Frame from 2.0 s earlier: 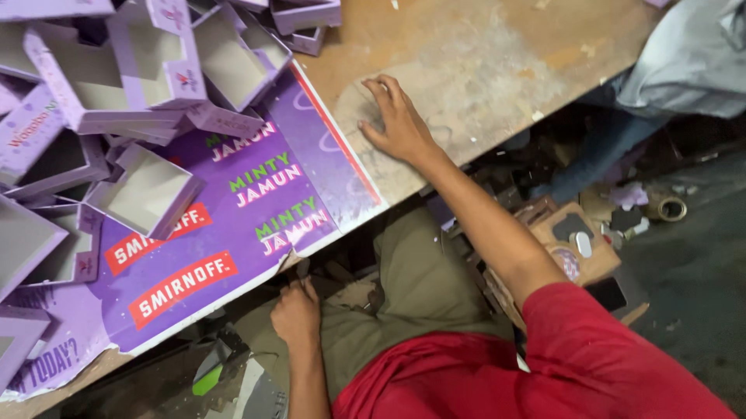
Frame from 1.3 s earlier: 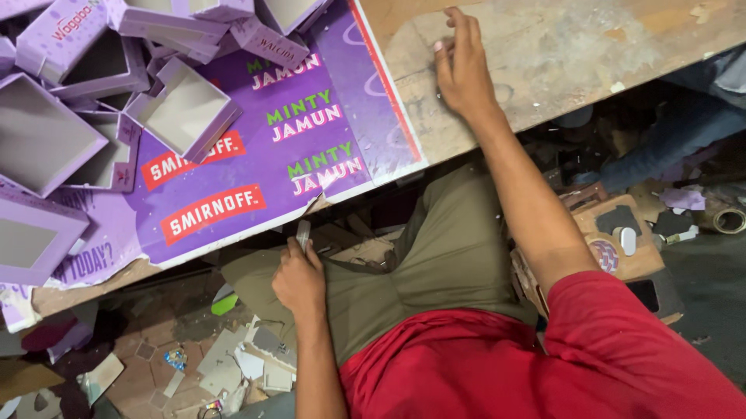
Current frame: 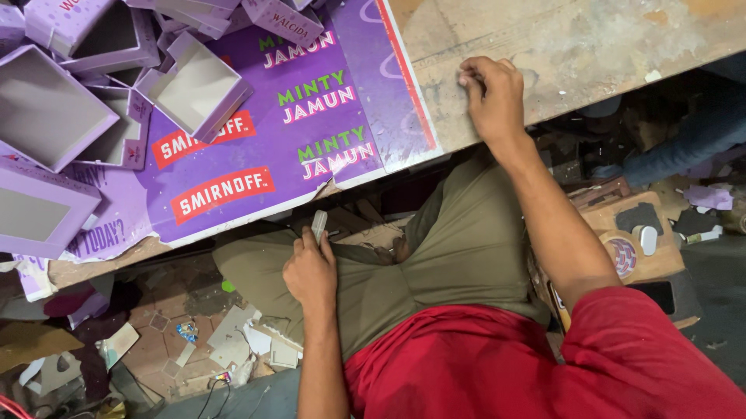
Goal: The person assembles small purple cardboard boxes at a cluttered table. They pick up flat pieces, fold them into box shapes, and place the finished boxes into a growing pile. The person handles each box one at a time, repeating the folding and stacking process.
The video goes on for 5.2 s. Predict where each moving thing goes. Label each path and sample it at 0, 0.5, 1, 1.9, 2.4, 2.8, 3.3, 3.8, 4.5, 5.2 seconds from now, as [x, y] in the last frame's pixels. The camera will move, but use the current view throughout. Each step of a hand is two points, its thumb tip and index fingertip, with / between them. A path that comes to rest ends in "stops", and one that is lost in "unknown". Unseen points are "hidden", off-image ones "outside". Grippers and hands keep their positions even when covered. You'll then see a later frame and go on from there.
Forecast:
flat wooden folding stick: [318, 226] [321, 223] [320, 222] [322, 223] [322, 223] [322, 223] [322, 221] [323, 223] [442, 221] [415, 179]
left hand: [322, 233]/[305, 228] [324, 231]/[307, 225] [323, 230]/[306, 224] [325, 231]/[307, 225] [326, 231]/[308, 225] [326, 232]/[309, 226] [325, 230]/[308, 224] [326, 232]/[310, 225] [446, 228]/[456, 219] [425, 180]/[434, 169]
right hand: [463, 79]/[462, 69] [384, 143]/[382, 118] [388, 123]/[382, 116] [397, 129]/[379, 112] [400, 132]/[379, 112] [399, 129]/[382, 112] [425, 149]/[410, 140] [389, 59]/[385, 44] outside outside

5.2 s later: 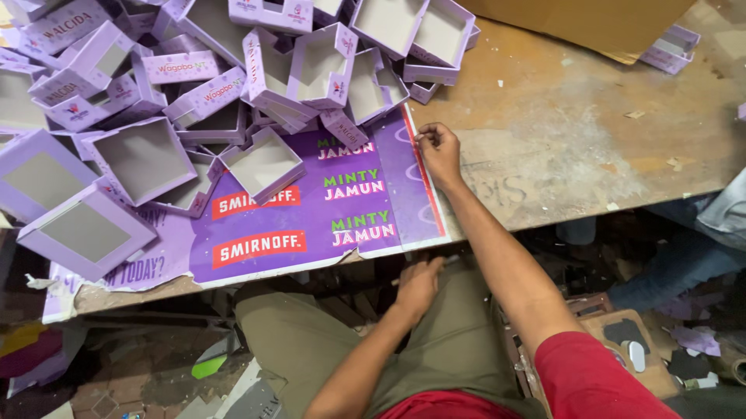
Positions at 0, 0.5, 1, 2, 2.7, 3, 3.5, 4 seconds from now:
flat wooden folding stick: [424, 270] [412, 306] [400, 315] hidden [404, 176] stops
left hand: [433, 271]/[441, 263] [411, 315]/[411, 309] [410, 322]/[398, 311] [432, 334]/[442, 329] [410, 180]/[417, 185] stops
right hand: [421, 136]/[419, 131] [425, 134]/[424, 130] [424, 135]/[424, 131] [409, 109]/[409, 109] [435, 92]/[436, 89] [474, 108]/[471, 117] [436, 191]/[446, 211] [382, 231]/[385, 236]

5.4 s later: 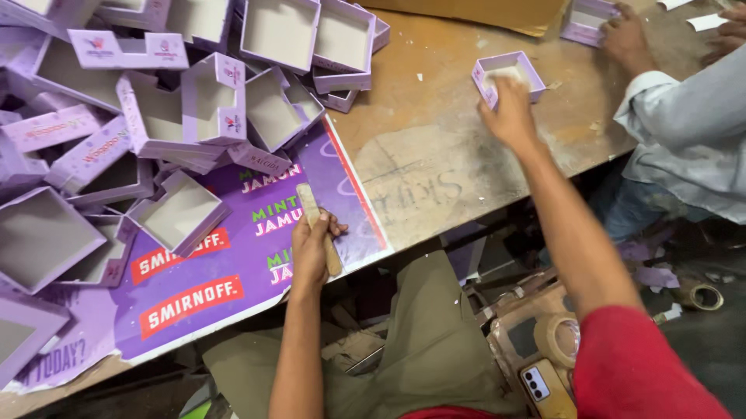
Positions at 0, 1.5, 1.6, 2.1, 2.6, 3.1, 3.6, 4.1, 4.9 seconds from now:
flat wooden folding stick: [317, 228] [252, 256] [240, 262] [222, 243] [234, 251] [247, 260] [261, 269] [233, 264] hidden
small purple cardboard box: [508, 79] [262, 218] [241, 231] [232, 222] [234, 219] [236, 223] [225, 220] [245, 242] [232, 245]
left hand: [327, 213]/[330, 215] [253, 275]/[243, 268] [242, 286]/[231, 268] [227, 271]/[216, 243] [270, 263]/[263, 237] [283, 268]/[274, 243] [267, 290]/[251, 265] [243, 282]/[237, 273] [252, 291]/[226, 268]
right hand: [479, 105]/[488, 83] [299, 211]/[279, 199] [280, 221]/[260, 212] [267, 226]/[249, 216] [268, 221]/[254, 212] [265, 222]/[256, 212] [248, 208]/[221, 175] [283, 238]/[264, 216] [271, 246]/[252, 223]

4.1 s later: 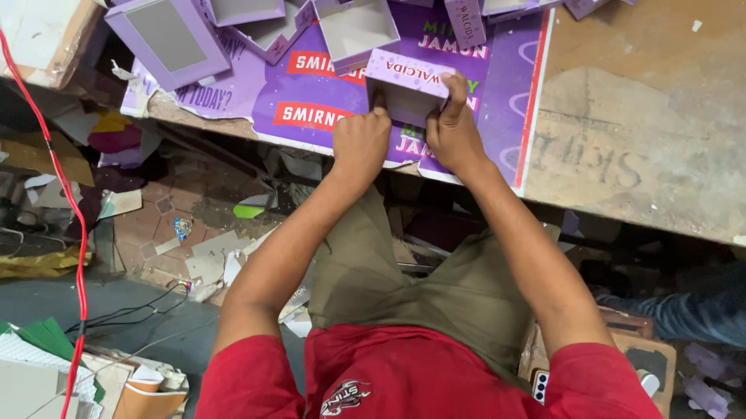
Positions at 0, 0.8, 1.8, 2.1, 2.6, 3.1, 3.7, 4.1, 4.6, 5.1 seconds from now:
flat wooden folding stick: [380, 102] hidden [413, 123] [412, 112] [406, 92] [401, 72] [378, 95] [363, 110] [344, 129] [387, 84]
small purple cardboard box: [408, 88] [400, 81] [432, 93] [430, 80] [448, 86] [432, 67] [427, 65] [425, 66] [428, 67] [422, 72]
left hand: [376, 125]/[377, 113] [379, 138]/[374, 102] [407, 145]/[406, 112] [395, 138]/[408, 100] [395, 142]/[411, 108] [379, 97]/[395, 67] [410, 131]/[430, 104] [417, 135]/[431, 111] [356, 124]/[364, 94] [368, 111]/[377, 78]
right hand: [437, 112]/[448, 74] [425, 110]/[439, 70] [469, 80]/[475, 59] [439, 80]/[447, 39] [457, 111]/[490, 71] [428, 68]/[425, 25] [424, 70]/[420, 33] [423, 70]/[420, 32] [435, 113]/[457, 76] [426, 89]/[437, 41]

